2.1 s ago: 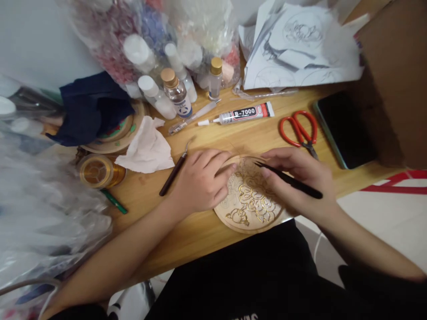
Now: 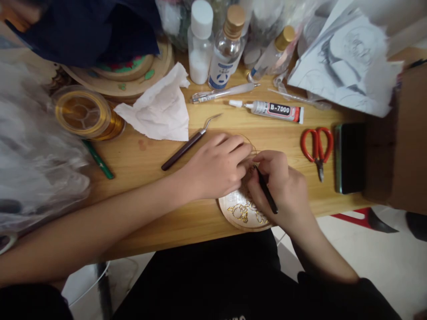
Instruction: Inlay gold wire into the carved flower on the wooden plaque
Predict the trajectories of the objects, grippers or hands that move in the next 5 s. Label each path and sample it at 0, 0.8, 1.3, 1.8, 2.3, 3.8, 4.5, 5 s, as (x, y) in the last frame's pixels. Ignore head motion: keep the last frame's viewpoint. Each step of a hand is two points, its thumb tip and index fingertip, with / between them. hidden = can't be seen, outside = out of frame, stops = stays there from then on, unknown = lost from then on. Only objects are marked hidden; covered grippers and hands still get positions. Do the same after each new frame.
black straight tweezers: (266, 189) (273, 190) (270, 188) (272, 188) (269, 187) (284, 162) (294, 152) (296, 157)
thin gold wire strand: (254, 149) (257, 153) (256, 153) (256, 153) (255, 152) (262, 152) (274, 142) (277, 151)
left hand: (245, 173)/(241, 167) (246, 172)/(248, 162) (245, 172)/(247, 161) (244, 173)/(245, 163) (245, 172)/(246, 162) (240, 165)/(254, 161) (238, 167)/(256, 159) (238, 161)/(260, 157)
right hand: (254, 173)/(254, 164) (258, 175)/(263, 164) (256, 172)/(262, 165) (257, 171)/(264, 163) (255, 171)/(262, 162) (269, 157)/(255, 151) (275, 146)/(270, 148) (278, 147)/(268, 152)

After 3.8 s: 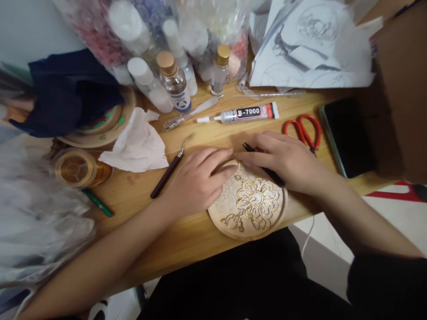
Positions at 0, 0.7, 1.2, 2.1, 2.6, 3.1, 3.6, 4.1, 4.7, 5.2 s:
black straight tweezers: (263, 164) (268, 154) (271, 158) (262, 158) (264, 157) (264, 157) (261, 161) (291, 135) (268, 143) (271, 145)
thin gold wire strand: (240, 159) (246, 149) (251, 157) (248, 156) (245, 150) (239, 149) (239, 153) (254, 141) (246, 152) (246, 152)
left hand: (222, 177)/(235, 169) (221, 179)/(237, 167) (218, 174)/(237, 165) (240, 202)/(246, 175) (240, 198)/(242, 168) (241, 200)/(238, 170) (241, 203)/(243, 172) (243, 206)/(245, 173) (242, 203)/(245, 174) (243, 207)/(244, 173)
right hand: (246, 163)/(234, 160) (247, 153)/(244, 155) (250, 153)/(244, 159) (248, 148)/(240, 145) (251, 145)/(243, 144) (247, 152)/(237, 149) (246, 157)/(234, 150) (261, 133)/(251, 134) (242, 152)/(239, 144) (244, 152)/(245, 145)

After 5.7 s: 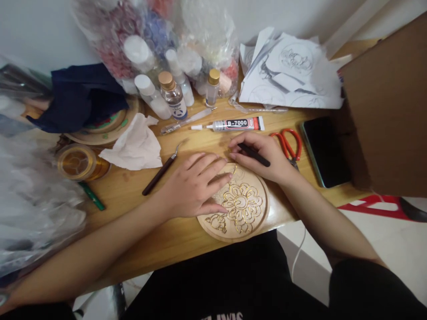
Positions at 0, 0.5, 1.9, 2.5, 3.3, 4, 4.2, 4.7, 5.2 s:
black straight tweezers: (252, 153) (256, 154) (235, 155) stops
thin gold wire strand: (234, 156) (233, 155) (220, 158) stops
left hand: (228, 210)/(229, 176) (219, 195)/(223, 169) (210, 179)/(222, 173) (212, 182)/(226, 173) (214, 185)/(224, 171) (215, 186)/(223, 174) (215, 185)/(223, 174) (216, 186)/(222, 173) (222, 198)/(224, 175)
right hand: (231, 157)/(230, 150) (233, 159)/(232, 151) (217, 157)/(215, 157) stops

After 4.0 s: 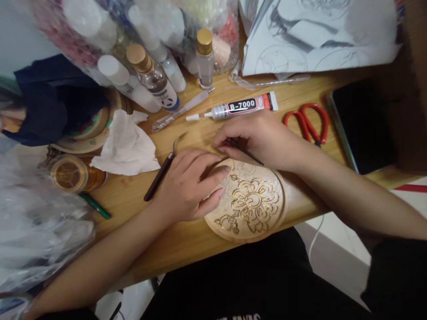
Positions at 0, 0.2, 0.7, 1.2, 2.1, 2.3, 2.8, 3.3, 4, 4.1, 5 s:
black straight tweezers: (242, 149) (242, 149) (241, 149) (242, 150) (241, 151) (241, 151) (241, 151) (251, 158) (268, 171) (266, 170) (266, 178)
thin gold wire strand: (222, 152) (222, 152) (222, 152) (222, 152) (222, 152) (222, 152) (222, 152) (232, 156) (232, 156) (232, 156) (240, 145)
left hand: (221, 187)/(229, 171) (221, 186)/(230, 172) (222, 186)/(228, 170) (230, 199)/(231, 172) (232, 200)/(233, 171) (234, 201)/(232, 171) (233, 200)/(232, 170) stops

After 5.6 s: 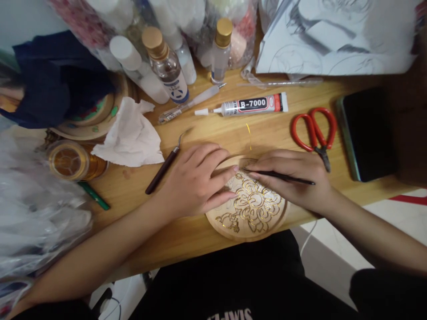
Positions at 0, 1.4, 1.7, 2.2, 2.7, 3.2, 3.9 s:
black straight tweezers: (278, 176) (271, 189) (272, 188) (276, 188) (277, 185) (278, 184) (280, 183)
thin gold wire strand: (251, 144) (266, 159) (268, 158) (267, 159) (268, 157) (269, 158) (263, 153)
left hand: (235, 193)/(235, 170) (235, 193)/(234, 170) (234, 190)/(235, 170) (233, 189)/(235, 170) (232, 190)/(235, 170) (230, 187)/(235, 161) (230, 186)/(233, 162)

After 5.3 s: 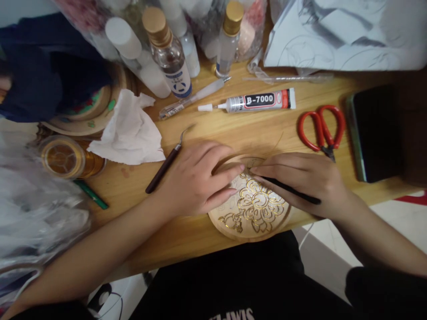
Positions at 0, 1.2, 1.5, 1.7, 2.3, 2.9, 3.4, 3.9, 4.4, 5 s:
black straight tweezers: (286, 187) (283, 191) (280, 194) (285, 195) (273, 194) (271, 195) (272, 194) (271, 197) (273, 195) (275, 196)
thin gold wire strand: (272, 151) (271, 155) (270, 155) (270, 155) (267, 154) (267, 153) (262, 152) (254, 149) (246, 157) (247, 154)
right hand: (264, 180)/(248, 179) (256, 176)/(257, 173) (255, 180)/(254, 174) (257, 180)/(257, 175) (251, 181)/(251, 175) (249, 181)/(250, 176) (251, 181)/(251, 176) stops

